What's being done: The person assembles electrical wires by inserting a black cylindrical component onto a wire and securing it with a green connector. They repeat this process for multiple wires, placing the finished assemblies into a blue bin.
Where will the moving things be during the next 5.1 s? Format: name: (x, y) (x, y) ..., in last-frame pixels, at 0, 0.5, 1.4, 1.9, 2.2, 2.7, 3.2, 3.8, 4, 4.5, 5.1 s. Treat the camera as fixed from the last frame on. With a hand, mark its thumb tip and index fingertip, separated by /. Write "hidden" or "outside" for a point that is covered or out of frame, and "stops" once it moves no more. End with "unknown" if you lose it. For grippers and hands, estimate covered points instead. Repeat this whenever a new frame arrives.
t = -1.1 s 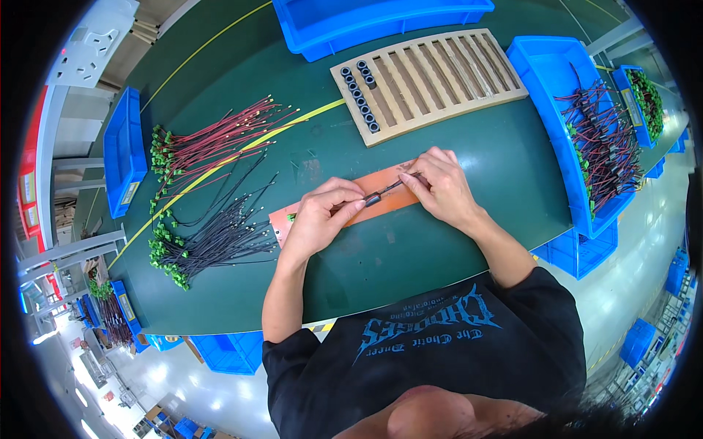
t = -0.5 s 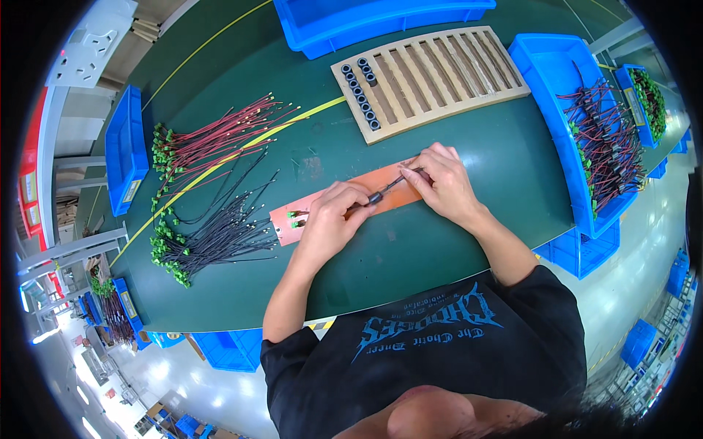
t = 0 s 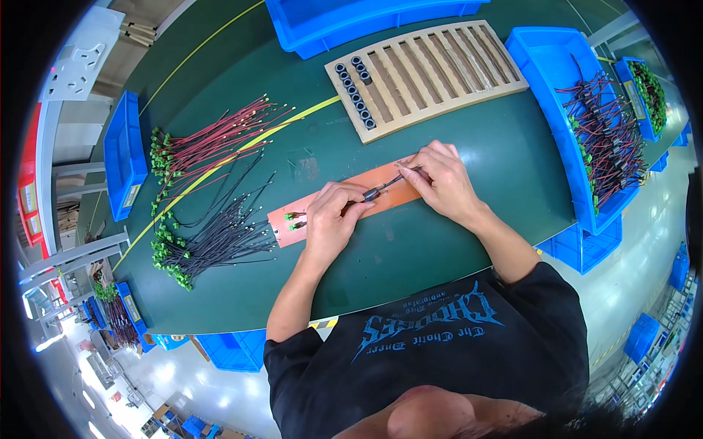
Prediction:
wire pair with black cylinder and green connectors: (370, 194) (371, 198) (374, 197) (373, 196) (371, 194) (372, 192) (376, 191) (376, 195) (375, 191) (361, 196) (419, 214)
left hand: (368, 204)/(359, 201) (360, 208)/(361, 202) (368, 200)/(374, 193) (367, 200)/(367, 195) (367, 205)/(364, 197) (374, 198)/(364, 182) (399, 180)/(399, 162) (419, 178)/(409, 180) (414, 171)/(406, 175) (368, 207)/(373, 186) (415, 219)/(425, 200)
right hand: (406, 172)/(414, 172) (405, 172)/(414, 172) (404, 173)/(413, 171) (404, 171)/(413, 171) (404, 172)/(413, 171) (412, 173)/(421, 173) (419, 166)/(427, 169) (422, 167)/(431, 170) (416, 159)/(426, 163) (413, 153)/(417, 157) (439, 144)/(437, 156)

